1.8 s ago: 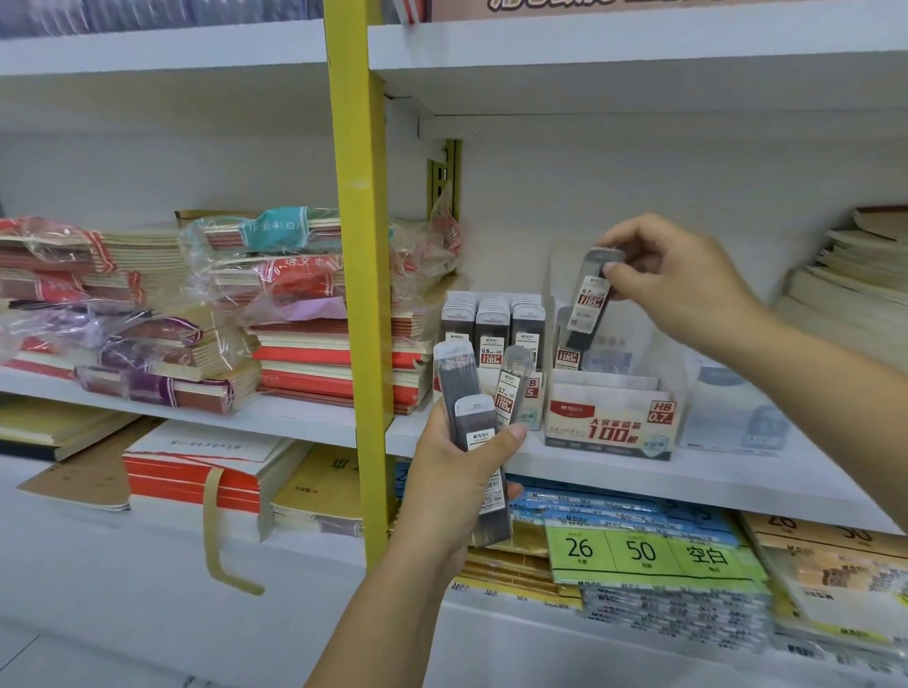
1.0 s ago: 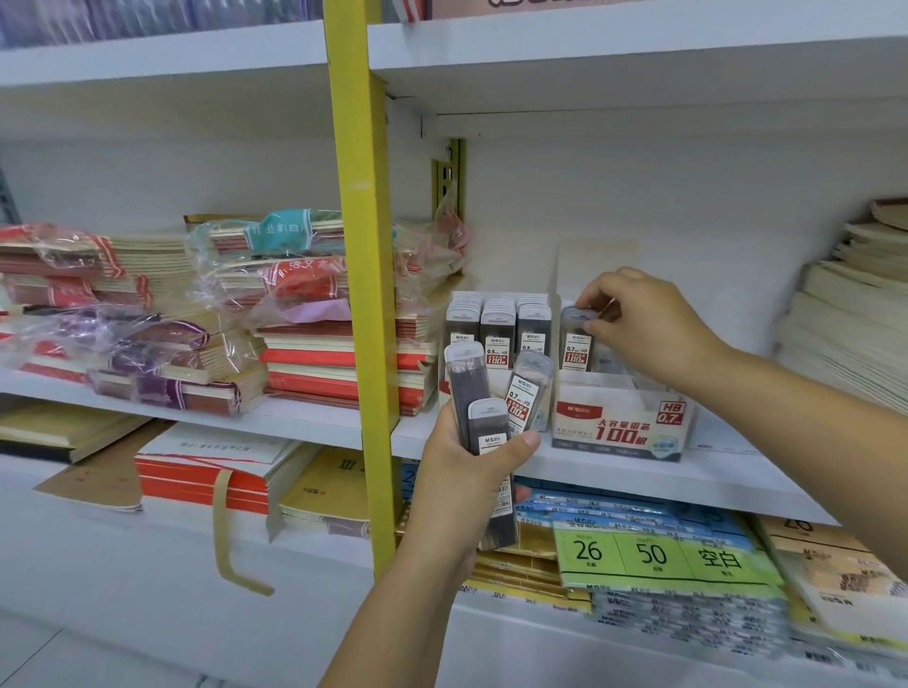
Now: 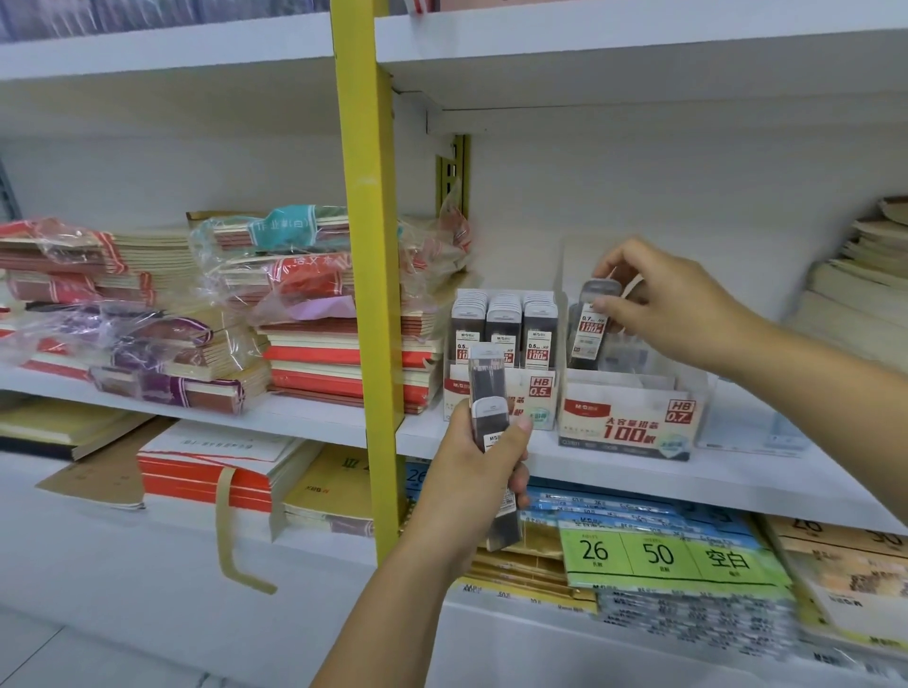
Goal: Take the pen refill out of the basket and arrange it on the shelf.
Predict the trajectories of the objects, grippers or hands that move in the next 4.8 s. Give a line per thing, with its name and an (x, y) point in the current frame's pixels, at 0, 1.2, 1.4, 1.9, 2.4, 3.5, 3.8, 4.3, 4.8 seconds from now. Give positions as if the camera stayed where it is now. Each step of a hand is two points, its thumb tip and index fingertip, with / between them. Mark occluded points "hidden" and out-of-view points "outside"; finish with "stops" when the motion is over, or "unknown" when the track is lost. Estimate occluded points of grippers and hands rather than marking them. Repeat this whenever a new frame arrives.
dark-capped refill tube: (590, 325) (582, 343) stops
white-capped refill tube: (487, 380) (586, 363) (595, 365) (570, 384) (547, 320) (534, 350) hidden hidden hidden
white-capped refill tube: (497, 470) (493, 461) (516, 459) (498, 455) (459, 427) (561, 292) (537, 334) (531, 337) hidden
white-capped refill tube: hidden hidden hidden hidden (436, 426) (460, 438) (455, 426) (486, 405) (545, 323)
left hand: (527, 413)/(523, 405) (538, 402)/(534, 390) (587, 440)/(560, 407) (552, 424)/(536, 398) (477, 401)/(468, 381) (467, 403)/(482, 383) (458, 397)/(462, 379) (490, 400)/(498, 372) (512, 410)/(490, 344)
right hand: (591, 299)/(593, 282) (620, 296)/(587, 308) (622, 308)/(575, 301) (590, 333)/(570, 330) (553, 287)/(539, 283) (576, 253)/(579, 244) (541, 308)/(539, 295) (482, 350)/(467, 334) (547, 294)/(536, 284)

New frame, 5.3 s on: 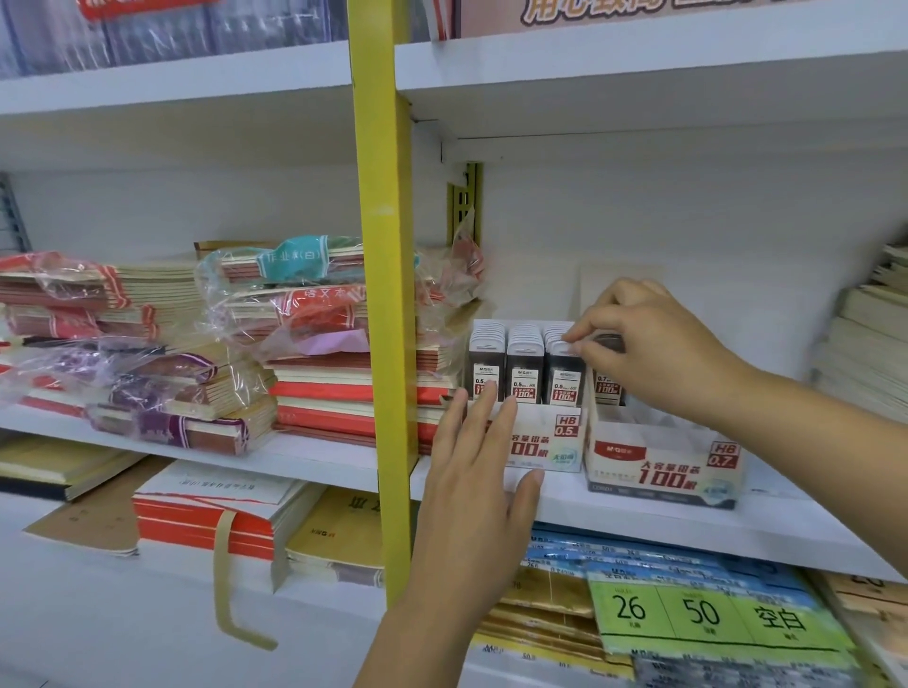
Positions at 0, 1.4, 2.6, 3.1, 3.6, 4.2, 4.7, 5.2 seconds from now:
white-capped refill tube: hidden outside outside outside (703, 679) (727, 666) (510, 351) (484, 379)
white-capped refill tube: hidden hidden hidden hidden hidden (641, 612) (460, 473) (449, 464)
left hand: (538, 458)/(514, 382) outside outside outside/(685, 665) outside/(694, 647) (697, 681)/(644, 600) (472, 487)/(447, 451) (463, 481)/(434, 448)
right hand: (571, 343)/(560, 334) outside outside (682, 641)/(685, 610) (706, 628)/(695, 582) (726, 608)/(730, 556) (512, 327)/(520, 298) (485, 341)/(482, 319)

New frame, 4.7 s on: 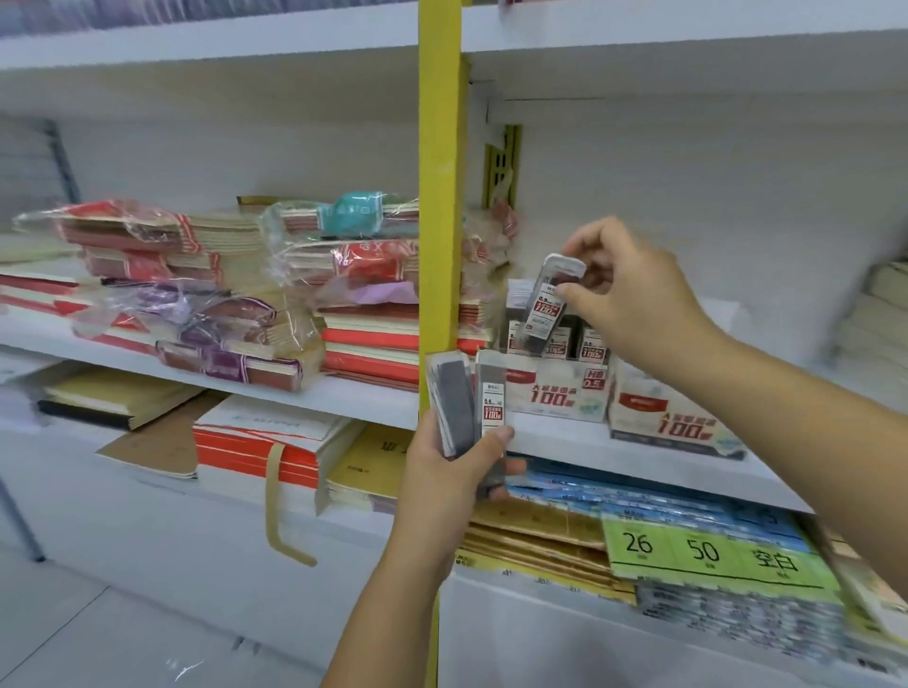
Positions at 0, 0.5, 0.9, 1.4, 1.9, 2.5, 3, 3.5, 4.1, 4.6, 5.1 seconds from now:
white-capped refill tube: (548, 305) (518, 333) (510, 341) hidden hidden hidden hidden hidden hidden hidden hidden
white-capped refill tube: (491, 416) (483, 408) (526, 382) (521, 332) (519, 349) (516, 338) stops
dark-capped refill tube: hidden hidden hidden hidden (484, 398) (548, 406) (563, 448) (665, 293) (637, 331) stops
white-capped refill tube: hidden hidden hidden hidden hidden (489, 414) (483, 398) (530, 412) (539, 413) (601, 417) (636, 409)
white-capped refill tube: hidden hidden hidden hidden hidden (462, 410) (454, 397) (517, 405) (523, 405) (572, 418) (587, 446)
left hand: (506, 424)/(483, 393) (500, 416)/(471, 391) (493, 403)/(492, 391) (482, 413)/(486, 410) (500, 414)/(491, 397) (524, 430)/(504, 398) (514, 413)/(498, 386) (540, 410)/(559, 410) (547, 411)/(551, 397) (599, 423)/(599, 401) (607, 420)/(609, 406)
right hand: (550, 284)/(562, 256) (521, 297)/(519, 277) (525, 344)/(520, 316) (517, 305)/(500, 280) (510, 325)/(499, 306) (574, 371)/(550, 334) (551, 433)/(532, 404) (669, 282)/(675, 237) (643, 318)/(641, 291) (620, 352)/(607, 327) (663, 388)/(656, 364)

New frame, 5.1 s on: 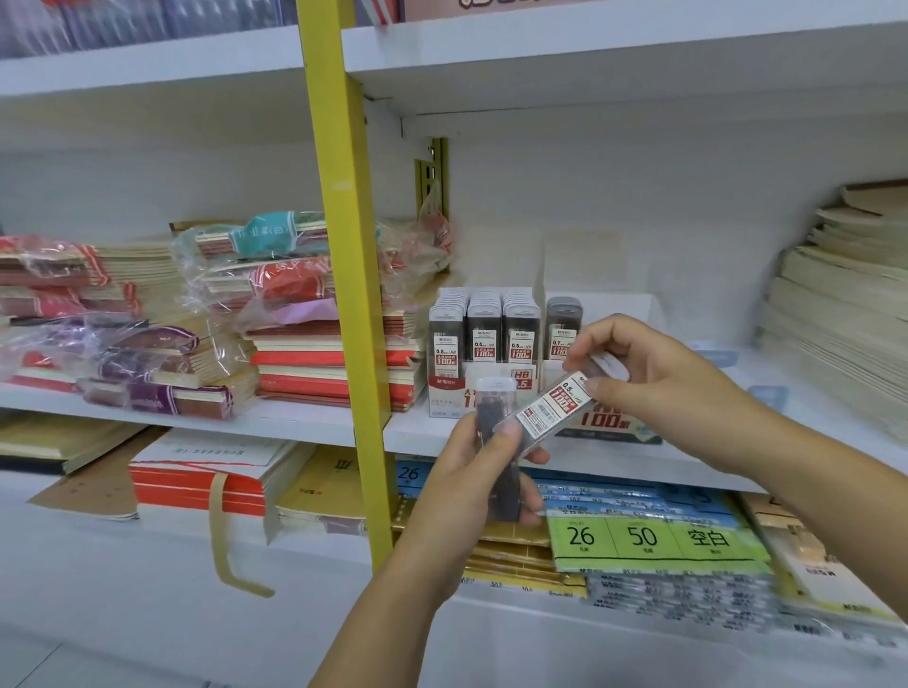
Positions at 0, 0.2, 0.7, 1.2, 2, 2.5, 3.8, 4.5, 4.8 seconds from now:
white-capped refill tube: (553, 407) (544, 395) (538, 298) (462, 307) (430, 349) (430, 349) hidden hidden hidden
white-capped refill tube: (498, 448) (487, 442) (452, 424) (404, 422) (433, 411) (464, 409) (443, 347) stops
left hand: (523, 421)/(530, 406) (516, 431)/(515, 400) (458, 411)/(468, 391) (406, 409)/(414, 393) (432, 412)/(455, 395) (448, 430)/(450, 408) (450, 477)/(457, 439) outside outside
right hand: (578, 384)/(563, 361) (566, 378)/(568, 339) (553, 272)/(565, 237) (468, 282)/(472, 257) (429, 365)/(417, 359) (479, 379)/(471, 349) (534, 411)/(504, 404) outside outside

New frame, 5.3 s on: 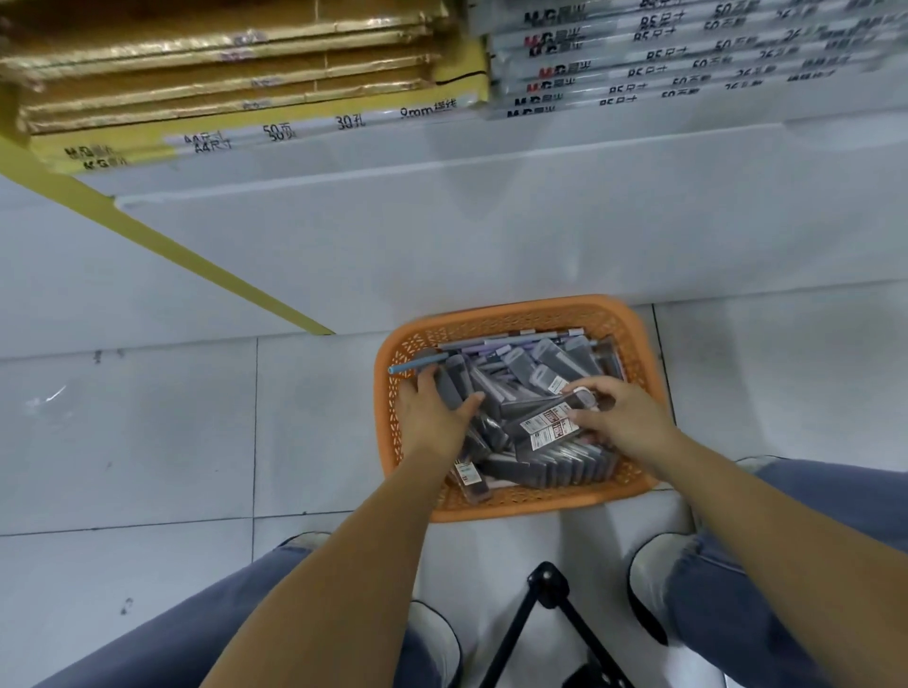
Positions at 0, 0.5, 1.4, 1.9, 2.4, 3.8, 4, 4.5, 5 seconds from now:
white-capped refill tube: (550, 417) (536, 425) (552, 421) (565, 370) (583, 507) hidden hidden hidden hidden
left hand: (479, 391)/(433, 362) (482, 406)/(457, 364) (498, 402)/(478, 384) (505, 357)/(492, 346) (497, 248)/(511, 206) unknown
right hand: (566, 418)/(561, 395) (557, 410)/(561, 397) (564, 415)/(571, 391) (583, 355)/(592, 328) (599, 353)/(597, 291) unknown

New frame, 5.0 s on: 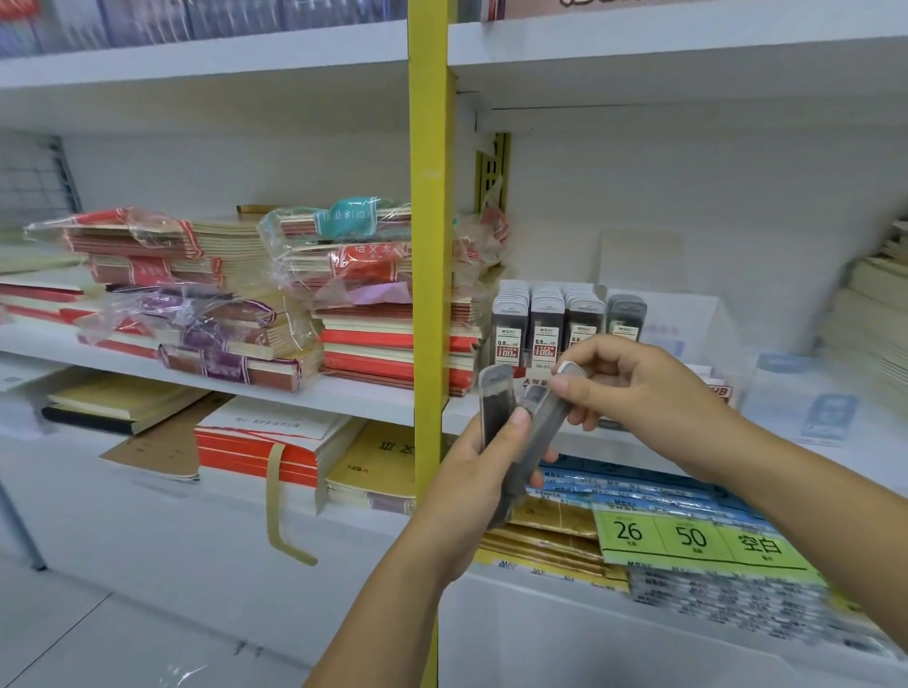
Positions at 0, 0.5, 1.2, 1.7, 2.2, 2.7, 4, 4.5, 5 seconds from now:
white-capped refill tube: (536, 437) (553, 411) (546, 343) stops
dark-capped refill tube: hidden (497, 433) (484, 426) (514, 428) (544, 415) (642, 287) (668, 327) stops
dark-capped refill tube: (497, 414) (470, 412) (448, 399) (477, 404) (479, 428) (489, 426) (577, 408) (637, 399) (648, 403)
dark-capped refill tube: hidden hidden hidden hidden hidden hidden (548, 437) (588, 451) (573, 444)
left hand: (528, 407)/(539, 400) (534, 431)/(513, 404) (494, 403)/(500, 392) (530, 413)/(533, 403) (533, 432)/(527, 417) (516, 409)/(530, 420) (593, 404)/(586, 395) (619, 399)/(634, 420) (617, 424)/(615, 409)
right hand: (551, 381)/(550, 376) (564, 372)/(552, 344) (544, 320)/(543, 299) (513, 371)/(502, 374) (572, 361)/(561, 347) (667, 256)/(679, 218) (668, 302)/(664, 273) (654, 359)/(648, 349) (669, 356)/(670, 340)

